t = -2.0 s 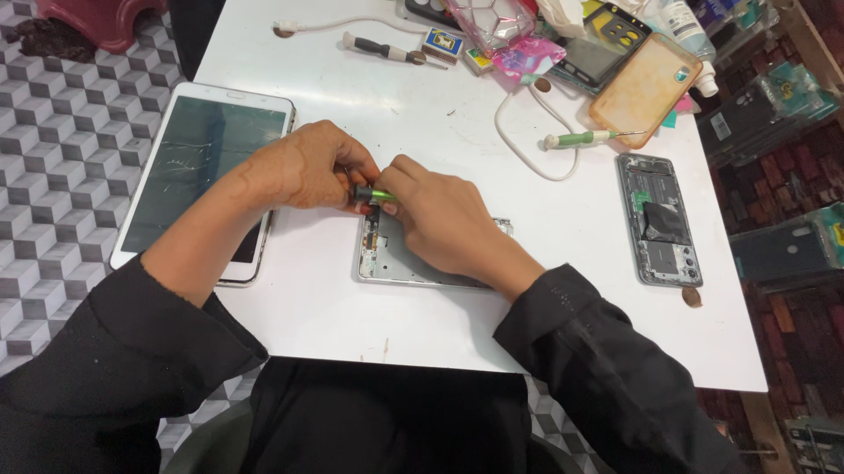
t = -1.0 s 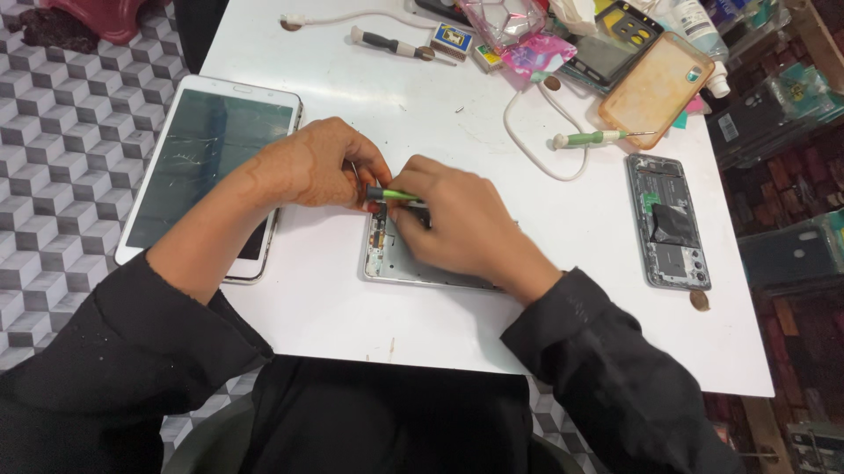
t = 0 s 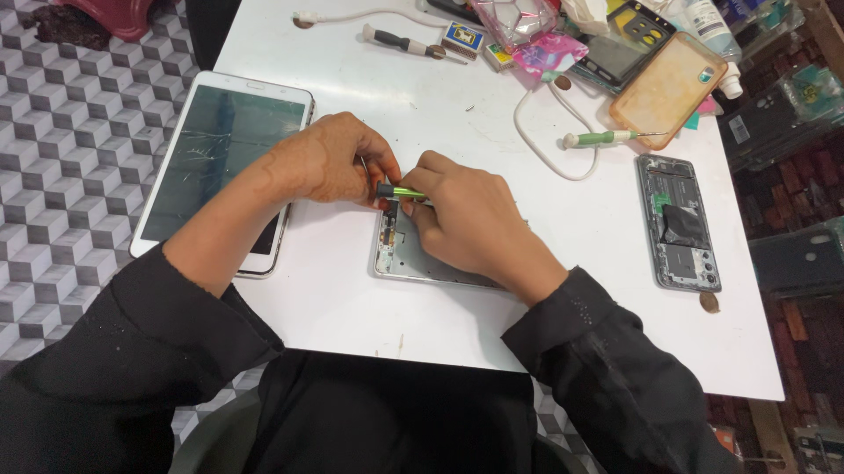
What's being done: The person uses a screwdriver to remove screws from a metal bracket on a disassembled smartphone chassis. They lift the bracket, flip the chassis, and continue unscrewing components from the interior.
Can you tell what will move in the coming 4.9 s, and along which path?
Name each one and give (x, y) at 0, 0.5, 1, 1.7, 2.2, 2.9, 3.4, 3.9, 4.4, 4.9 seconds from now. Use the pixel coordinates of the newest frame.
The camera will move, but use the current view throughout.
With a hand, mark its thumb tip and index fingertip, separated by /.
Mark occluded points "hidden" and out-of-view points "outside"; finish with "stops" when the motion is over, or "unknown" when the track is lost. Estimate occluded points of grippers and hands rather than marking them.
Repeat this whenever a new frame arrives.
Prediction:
right hand: (416, 209)/(404, 195) (424, 207)/(409, 193) (438, 214)/(413, 203) (405, 209)/(406, 202) (408, 200)/(411, 193) (404, 207)/(404, 199) (405, 205)/(407, 203) (410, 209)/(412, 205) (420, 202)/(409, 205) (420, 201)/(412, 205)

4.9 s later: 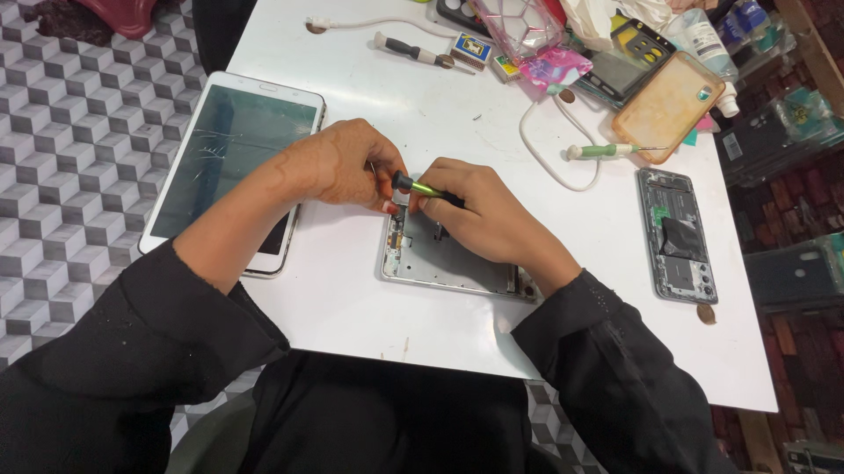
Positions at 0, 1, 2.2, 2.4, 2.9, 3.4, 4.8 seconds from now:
green and black precision screwdriver: (430, 191) (456, 155) (458, 155) (459, 155) (455, 156) (449, 162) (450, 162)
right hand: (426, 205)/(418, 209) (433, 170)/(486, 121) (437, 167)/(489, 120) (436, 168)/(486, 122) (433, 170)/(483, 124) (425, 183)/(473, 136) (423, 188)/(471, 130)

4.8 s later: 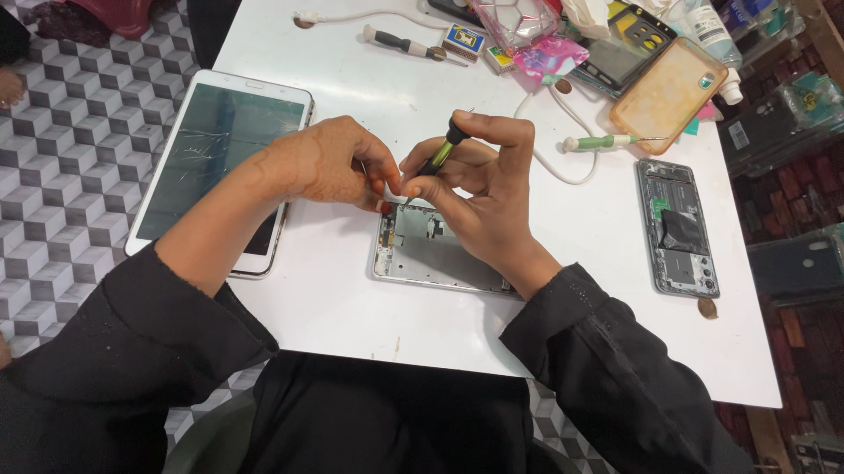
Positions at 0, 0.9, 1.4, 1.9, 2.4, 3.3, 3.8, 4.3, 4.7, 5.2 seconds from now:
green and black precision screwdriver: (438, 158) (422, 165) (427, 167) (429, 168) (424, 162) (420, 169) stops
right hand: (412, 185)/(457, 125) (423, 174)/(441, 135) (404, 190)/(449, 139) (406, 191)/(450, 136) (423, 183)/(448, 133) (402, 191)/(434, 129) (405, 194)/(445, 135) (425, 196)/(449, 149) (427, 189)/(448, 138) (402, 196)/(448, 126)

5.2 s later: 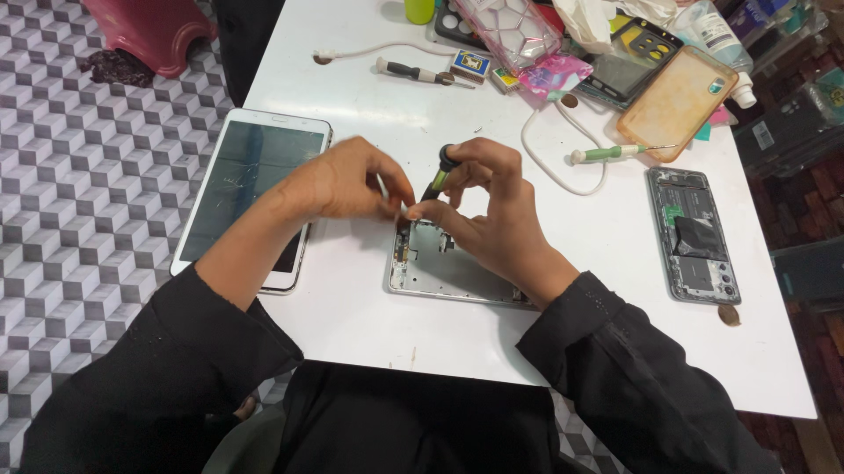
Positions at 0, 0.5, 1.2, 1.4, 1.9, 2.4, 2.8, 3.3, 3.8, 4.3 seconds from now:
green and black precision screwdriver: (437, 184) (440, 174) (429, 186) (431, 181) (438, 171) (442, 165) (488, 137) (477, 164) (476, 179) (461, 178)
left hand: (398, 220)/(407, 204) (344, 162)/(363, 156) (348, 171)/(361, 162) (346, 169)/(360, 163) (350, 161)/(354, 164) (360, 164)/(363, 145) (409, 134)/(402, 137) (433, 156)/(427, 155) (433, 182)/(425, 183) (438, 189)/(420, 189)
right hand: (416, 208)/(456, 142) (426, 199)/(470, 136) (421, 200)/(449, 159) (426, 205)/(455, 159) (412, 204)/(461, 136) (418, 186)/(464, 119) (466, 141)/(493, 94) (434, 174)/(438, 150) (437, 183)/(435, 169) (442, 184)/(442, 179)

